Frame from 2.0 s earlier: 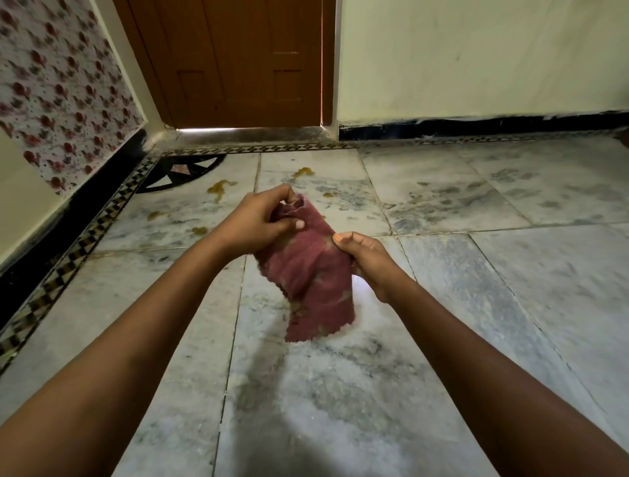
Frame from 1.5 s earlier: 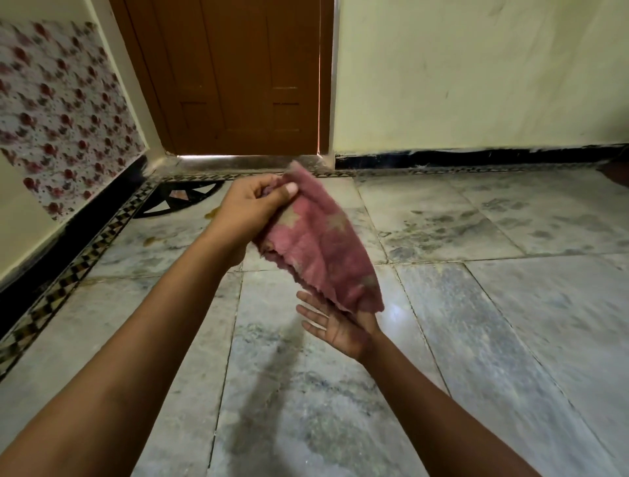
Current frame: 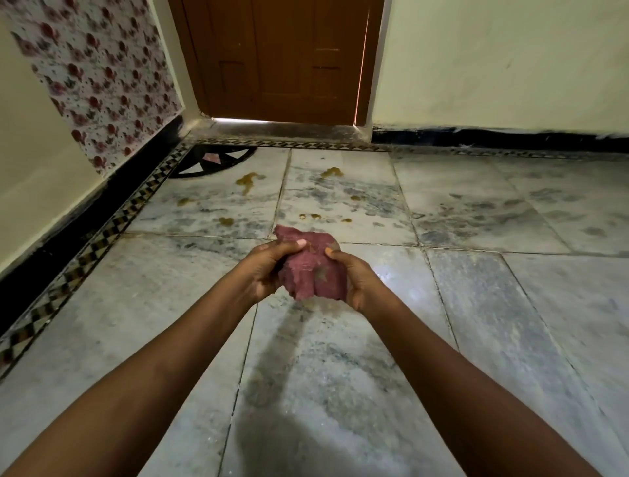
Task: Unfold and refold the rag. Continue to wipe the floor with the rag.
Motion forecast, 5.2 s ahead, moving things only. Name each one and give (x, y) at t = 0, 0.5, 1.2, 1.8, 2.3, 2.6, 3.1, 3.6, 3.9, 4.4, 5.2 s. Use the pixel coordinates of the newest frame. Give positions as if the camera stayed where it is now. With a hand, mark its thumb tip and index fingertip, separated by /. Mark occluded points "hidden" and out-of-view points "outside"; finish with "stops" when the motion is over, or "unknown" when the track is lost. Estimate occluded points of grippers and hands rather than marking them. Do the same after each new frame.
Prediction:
maroon star-patterned rag: (311, 266) (312, 279) (322, 218) (286, 197) (237, 204) (237, 215) (242, 219) (236, 216) (214, 228) (226, 228) (213, 219)
left hand: (306, 244)/(309, 244) (304, 267)/(316, 264) (316, 209)/(319, 209) (277, 191)/(281, 188) (239, 195)/(230, 201) (249, 215)/(239, 211) (246, 209)/(232, 207) (241, 206)/(227, 204) (219, 217)/(204, 216) (229, 217)/(215, 214) (217, 211)/(201, 211)
right hand: (320, 250)/(315, 254) (335, 255)/(332, 257) (363, 217)/(363, 209) (324, 196)/(316, 189) (289, 200)/(282, 195) (289, 202)/(282, 197) (289, 205)/(282, 200) (288, 207)/(281, 201) (288, 205)/(281, 199) (271, 196)/(268, 187) (259, 197)/(262, 187)

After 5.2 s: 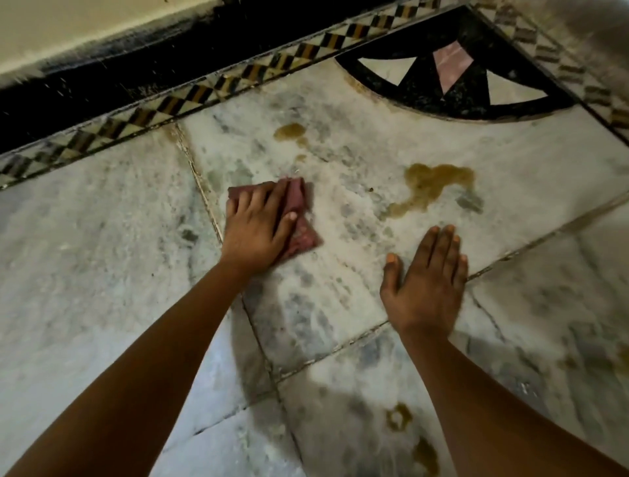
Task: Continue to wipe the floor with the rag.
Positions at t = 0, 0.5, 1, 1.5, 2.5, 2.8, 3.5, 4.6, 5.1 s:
maroon star-patterned rag: (278, 216) (311, 146) (300, 164) (273, 96) (345, 175) (352, 214) (350, 228) (464, 200) (496, 126)
left hand: (292, 211)/(282, 181) (335, 137)/(331, 112) (320, 157)/(321, 132) (295, 83)/(283, 65) (368, 178)/(377, 150) (381, 222)/(394, 190) (385, 224)/(378, 192) (504, 204)/(508, 171) (534, 126)/(529, 101)
right hand: (396, 254)/(440, 230) (396, 254)/(440, 230) (397, 254)/(441, 232) (398, 256)/(442, 230) (396, 254)/(439, 231) (398, 254)/(443, 226) (497, 236)/(545, 216) (504, 240)/(547, 216) (502, 241)/(542, 218)

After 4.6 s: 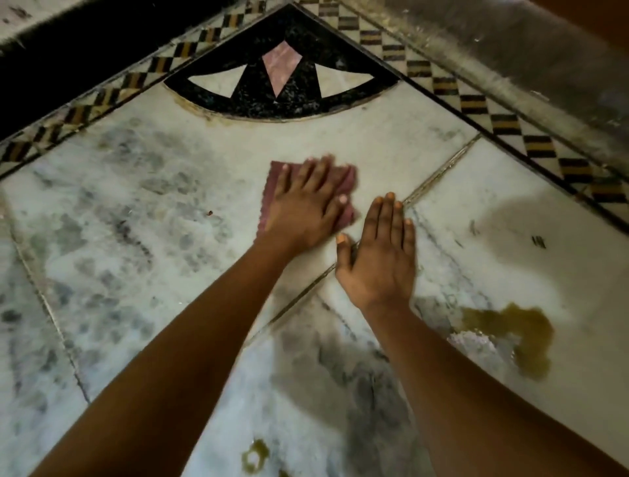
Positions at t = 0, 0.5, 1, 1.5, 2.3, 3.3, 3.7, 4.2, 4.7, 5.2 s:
maroon star-patterned rag: (307, 199) (333, 115) (198, 175) (167, 227) (210, 385) outside outside outside (291, 464) outside
left hand: (341, 194)/(340, 160) (363, 109)/(356, 84) (228, 162)/(217, 139) (194, 225)/(194, 197) (177, 348)/(214, 324) outside/(234, 427) outside/(360, 464) outside/(334, 423) (339, 473)/(329, 399) outside/(353, 447)
right hand: (344, 232)/(384, 196) (343, 233)/(381, 200) (345, 228)/(384, 191) (345, 230)/(383, 193) (360, 311)/(384, 267) outside stops

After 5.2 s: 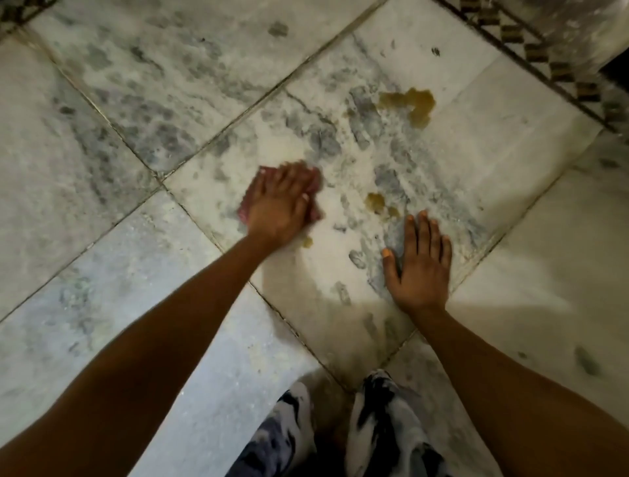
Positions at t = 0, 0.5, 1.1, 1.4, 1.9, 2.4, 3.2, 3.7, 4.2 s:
maroon star-patterned rag: (280, 197) (288, 207) (293, 198) (294, 201) (347, 213) (363, 226) (338, 161) (300, 122) (299, 122)
left hand: (306, 194)/(307, 169) (320, 209)/(319, 179) (325, 195)/(325, 165) (321, 193)/(322, 168) (366, 221)/(376, 194) (386, 243)/(400, 219) (361, 162)/(361, 133) (323, 114)/(315, 90) (319, 116)/(311, 94)
right hand: (387, 247)/(412, 219) (393, 252)/(412, 215) (426, 250)/(447, 215) (422, 247)/(442, 217) (420, 248)/(442, 218) (421, 248)/(446, 221) (438, 214)/(460, 183) (423, 176)/(446, 152) (424, 173)/(447, 149)

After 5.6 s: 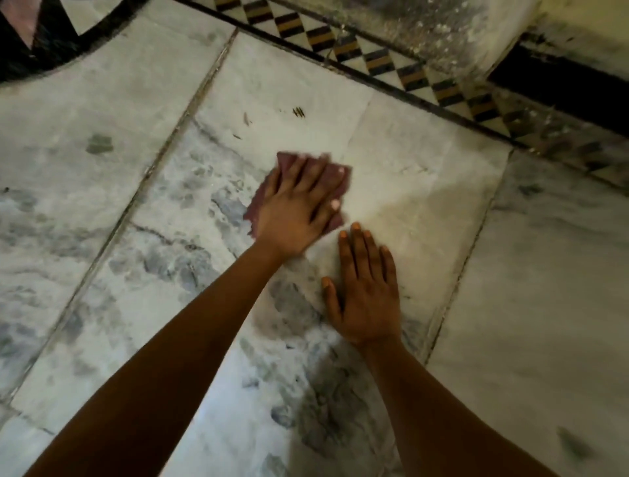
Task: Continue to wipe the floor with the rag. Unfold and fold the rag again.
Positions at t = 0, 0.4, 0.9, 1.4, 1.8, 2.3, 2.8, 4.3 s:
maroon star-patterned rag: (300, 195) (285, 158) (204, 146) (269, 208) (304, 154) (181, 181) (133, 299) (169, 345)
left hand: (333, 200)/(336, 165) (318, 154)/(314, 122) (228, 132)/(215, 104) (294, 226)/(309, 196) (338, 156)/(336, 123) (211, 170)/(191, 140) (158, 284)/(146, 249) (126, 296)/(166, 289)
right hand: (328, 273)/(347, 234) (328, 274)/(348, 234) (328, 276)/(348, 234) (328, 274)/(347, 232) (328, 274)/(347, 232) (328, 274)/(347, 232) (326, 327)/(339, 276) (266, 331)/(269, 271)

